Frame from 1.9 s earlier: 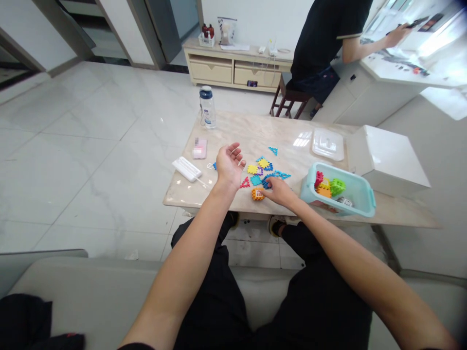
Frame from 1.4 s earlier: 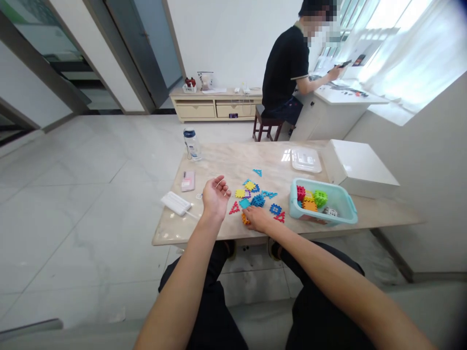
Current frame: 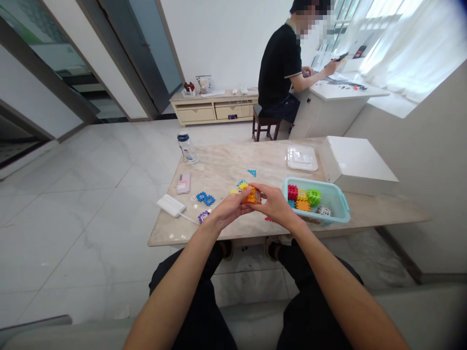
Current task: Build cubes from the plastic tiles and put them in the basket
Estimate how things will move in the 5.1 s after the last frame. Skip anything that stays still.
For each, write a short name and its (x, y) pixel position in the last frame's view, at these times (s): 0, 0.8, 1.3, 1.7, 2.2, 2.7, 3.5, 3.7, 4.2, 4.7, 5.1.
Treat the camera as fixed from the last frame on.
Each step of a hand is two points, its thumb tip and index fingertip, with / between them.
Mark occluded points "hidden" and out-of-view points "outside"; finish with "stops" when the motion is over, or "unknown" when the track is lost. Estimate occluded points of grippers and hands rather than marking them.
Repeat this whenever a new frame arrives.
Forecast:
orange tile block: (253, 196) (249, 203) (250, 205) (251, 205) (247, 200) (246, 201) (246, 201) (248, 204) (248, 198) (238, 195) (256, 187)
left hand: (252, 189)/(256, 195) (255, 197)/(258, 201) (258, 200)/(258, 205) (261, 205)/(259, 208) (257, 198)/(256, 201) (257, 203)/(257, 203) (258, 203)/(256, 203) (259, 205)/(256, 205) (257, 206)/(249, 199) (245, 198)/(240, 201) (262, 192)/(258, 188)
right hand: (248, 203)/(246, 186) (242, 209)/(240, 193) (243, 211)/(240, 195) (242, 214)/(239, 197) (245, 213)/(243, 189) (244, 214)/(242, 192) (243, 210)/(239, 192) (242, 211)/(239, 194) (248, 204)/(242, 192) (239, 205)/(238, 187) (256, 190)/(254, 184)

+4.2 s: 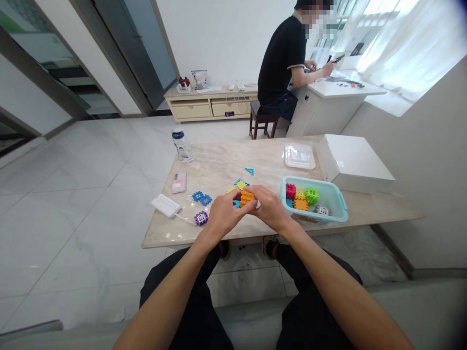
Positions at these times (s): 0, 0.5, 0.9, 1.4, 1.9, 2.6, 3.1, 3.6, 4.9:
orange tile block: (247, 198) (236, 195) (254, 187) (315, 192) (304, 197) (307, 199) (308, 202) (310, 202) hidden
left hand: (255, 207)/(247, 200) (243, 198)/(238, 202) (261, 193)/(256, 188) (291, 188)/(282, 184) (294, 189)/(287, 172) (304, 197)/(303, 199) (308, 200)/(307, 201) (308, 199)/(302, 203) (267, 179)/(272, 177)
right hand: (246, 205)/(240, 192) (237, 206)/(236, 187) (255, 190)/(252, 184) (309, 189)/(311, 189) (301, 195)/(306, 198) (302, 197)/(307, 201) (308, 197)/(309, 201) (308, 198)/(310, 203) (288, 183)/(284, 179)

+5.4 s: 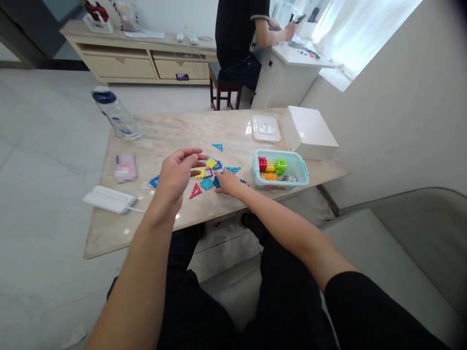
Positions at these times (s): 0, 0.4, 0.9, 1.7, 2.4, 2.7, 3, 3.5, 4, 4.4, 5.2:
blue tile block: (217, 182) (217, 184) (223, 177) (234, 163) (216, 174) (218, 171) (217, 171) (210, 175) (216, 175) (224, 174) (219, 171)
left hand: (200, 158)/(203, 153) (190, 154)/(194, 149) (192, 155)/(195, 151) (211, 162)/(210, 162) (208, 157)/(218, 167) (212, 160)/(219, 167) (211, 161)/(221, 171) (208, 166)/(214, 171) (221, 170)/(223, 177) (232, 172)/(230, 173) (228, 172)/(226, 168)
right hand: (217, 191)/(215, 174) (221, 183)/(217, 181) (217, 187)/(213, 188) (229, 171)/(226, 158) (211, 182)/(204, 163) (210, 183)/(207, 162) (207, 186)/(209, 161) (204, 187)/(198, 165) (207, 190)/(202, 168) (213, 187)/(209, 165) (214, 186)/(210, 160)

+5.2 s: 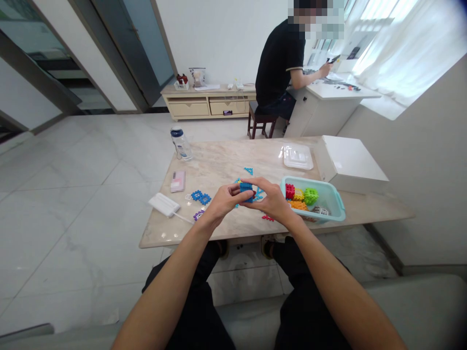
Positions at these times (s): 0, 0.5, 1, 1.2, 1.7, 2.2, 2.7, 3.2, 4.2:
blue tile block: (247, 192) (248, 194) (249, 189) (245, 190) (245, 183) (240, 181) (221, 179) (238, 183) (246, 184)
left hand: (254, 193)/(254, 190) (255, 197)/(255, 195) (259, 194)/(254, 189) (255, 193)/(251, 194) (249, 183)/(248, 180) (246, 180)/(237, 179) (227, 178)/(224, 176) (242, 183)/(240, 181) (253, 184)/(247, 182)
right hand: (241, 203)/(241, 181) (240, 205)/(238, 186) (247, 196)/(243, 183) (248, 195)/(241, 185) (249, 195)/(246, 181) (247, 185)/(246, 182) (225, 186)/(225, 185) (240, 183)/(239, 181) (250, 185)/(246, 184)

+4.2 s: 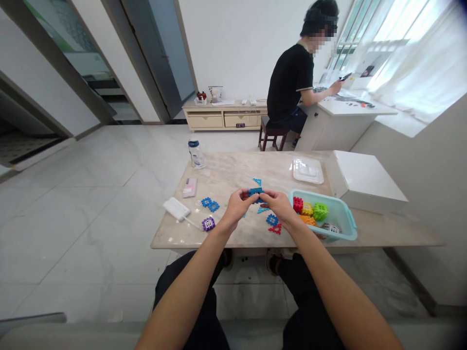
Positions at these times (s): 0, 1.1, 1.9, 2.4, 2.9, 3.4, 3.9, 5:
blue tile block: (255, 194) (310, 199) (309, 206) stops
left hand: (261, 195)/(255, 192) (265, 196)/(261, 193) (262, 201)/(258, 197) (259, 203)/(258, 198) (239, 198)/(240, 195) (214, 214)/(211, 209) (214, 236)/(216, 220) (211, 230)/(216, 215)
right hand: (258, 195)/(255, 194) (313, 200)/(319, 199) (317, 203)/(317, 202) (311, 210)/(314, 207) (296, 192)/(294, 188) (265, 192)/(262, 186) (257, 206)/(253, 205) (269, 204)/(264, 202)

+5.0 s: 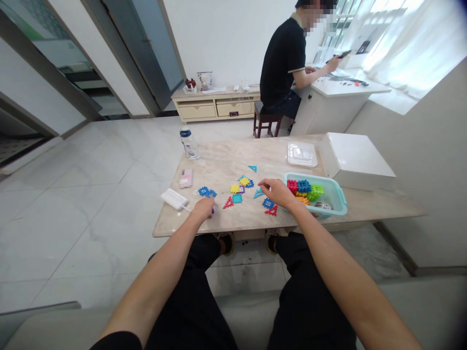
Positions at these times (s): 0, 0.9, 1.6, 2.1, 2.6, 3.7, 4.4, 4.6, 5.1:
purple tile block: (212, 209) (222, 204) (240, 185) (256, 168) (247, 174) (242, 184) (251, 209) stops
left hand: (208, 217)/(213, 203) (218, 210)/(221, 199) (231, 207)/(232, 198) (239, 189)/(232, 172) (255, 185)/(248, 166) (229, 174)/(223, 167) (214, 176)/(215, 172) (214, 176)/(215, 174) (234, 220)/(236, 208)
right hand: (262, 188)/(258, 187) (241, 202)/(244, 203) (223, 205)/(228, 209) (256, 169)/(253, 173) (252, 174)/(248, 176) (242, 183)/(241, 188) (249, 209)/(256, 212) (249, 209)/(258, 207) (248, 211)/(254, 211)

